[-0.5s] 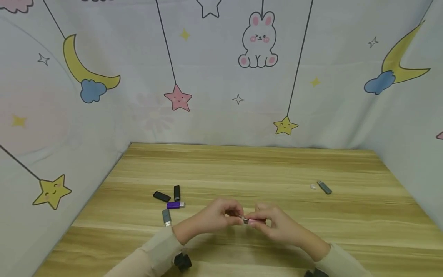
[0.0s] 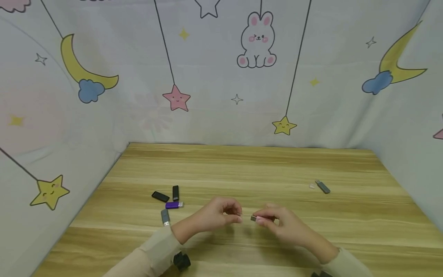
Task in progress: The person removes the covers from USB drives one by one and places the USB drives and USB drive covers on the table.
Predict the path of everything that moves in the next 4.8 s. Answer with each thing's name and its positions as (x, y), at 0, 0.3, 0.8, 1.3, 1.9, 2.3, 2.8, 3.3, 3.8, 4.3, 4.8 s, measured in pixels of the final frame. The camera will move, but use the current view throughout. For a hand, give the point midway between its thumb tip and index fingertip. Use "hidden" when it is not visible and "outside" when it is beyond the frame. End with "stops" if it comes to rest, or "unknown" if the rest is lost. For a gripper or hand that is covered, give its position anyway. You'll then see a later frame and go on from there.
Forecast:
pink USB drive: (260, 219) (267, 213) (282, 198) (293, 188) (299, 175) (297, 171) (297, 171) (293, 178) (291, 181) stops
clear USB cap: (241, 218) (242, 213) (248, 206) (257, 196) (267, 185) (276, 181) (281, 179) stops
left hand: (238, 217) (239, 213) (244, 205) (254, 196) (264, 184) (272, 180) (277, 177) stops
right hand: (250, 218) (258, 213) (273, 198) (284, 186) (291, 172) (290, 168) (290, 169) (286, 175) (285, 178) stops

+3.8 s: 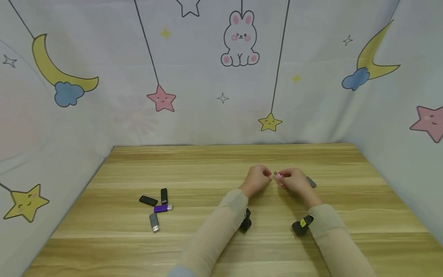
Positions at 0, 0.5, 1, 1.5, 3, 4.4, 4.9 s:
left hand: (266, 176) (266, 176) (265, 176) (265, 179) (264, 179) (223, 170) (198, 172)
right hand: (272, 175) (272, 174) (272, 175) (273, 176) (274, 174) (232, 163) (203, 171)

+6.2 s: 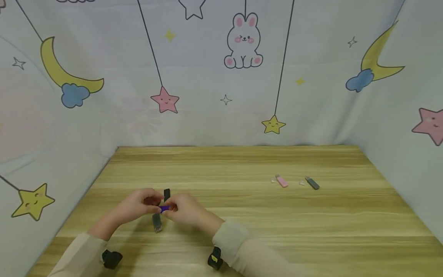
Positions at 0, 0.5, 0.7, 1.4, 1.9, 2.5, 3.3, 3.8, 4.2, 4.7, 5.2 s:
gray USB drive: (157, 222) (157, 220) (157, 220) (158, 221) (160, 222) (160, 224) (164, 222) (172, 212) (181, 207) (196, 198) (212, 193)
clear USB cap: (159, 229) (159, 229) (158, 229) (162, 225) (164, 226) (167, 226) (170, 220) (179, 209) (188, 205) (203, 195) (217, 189)
left hand: (161, 203) (159, 212) (158, 214) (157, 219) (159, 221) (157, 224) (159, 224) (168, 215) (177, 209) (191, 200) (206, 196)
right hand: (161, 209) (156, 219) (156, 220) (155, 224) (159, 226) (161, 227) (166, 223) (174, 213) (183, 208) (196, 198) (211, 191)

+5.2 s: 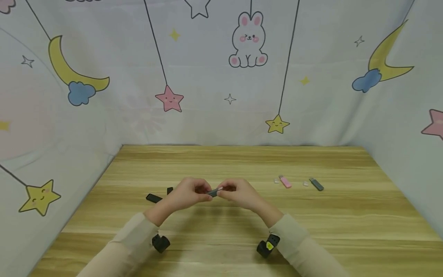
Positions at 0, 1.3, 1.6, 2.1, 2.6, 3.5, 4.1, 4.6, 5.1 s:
gray USB drive: (215, 192) (234, 187) (236, 186) (238, 187) (240, 194) (237, 208) (239, 210) (240, 211) (243, 211)
clear USB cap: (220, 189) (239, 184) (238, 182) (239, 183) (241, 186) (233, 202) (233, 207) (234, 208) (238, 208)
left hand: (209, 195) (229, 192) (230, 193) (231, 195) (225, 195) (230, 201) (233, 208) (235, 210) (238, 210)
right hand: (214, 191) (226, 190) (228, 190) (230, 191) (233, 194) (230, 209) (231, 212) (233, 212) (236, 212)

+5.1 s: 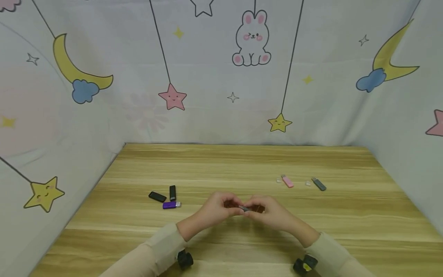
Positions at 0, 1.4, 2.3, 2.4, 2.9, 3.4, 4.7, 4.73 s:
gray USB drive: (246, 209) (251, 210) (259, 185) (259, 182) (259, 173) (257, 172) (252, 176) (252, 176)
clear USB cap: (241, 207) (243, 207) (243, 189) (243, 186) (247, 178) stops
left hand: (241, 208) (240, 207) (240, 189) (240, 187) (244, 177) stops
right hand: (239, 211) (244, 210) (253, 185) (253, 183) (254, 172) (252, 171) (247, 176) (247, 176)

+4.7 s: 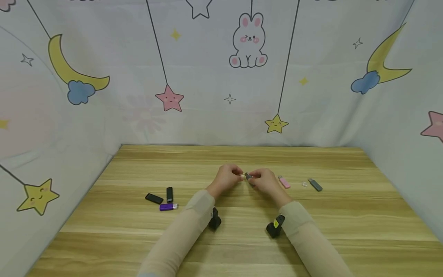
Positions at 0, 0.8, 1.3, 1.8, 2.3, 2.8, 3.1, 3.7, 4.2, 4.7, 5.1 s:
left hand: (240, 175) (240, 178) (240, 178) (239, 178) (239, 178) (239, 178) (239, 177) (239, 177) (235, 172) (231, 174) (222, 176)
right hand: (245, 177) (245, 178) (245, 178) (246, 178) (246, 178) (246, 178) (246, 177) (247, 176) (248, 171) (242, 170) (230, 171)

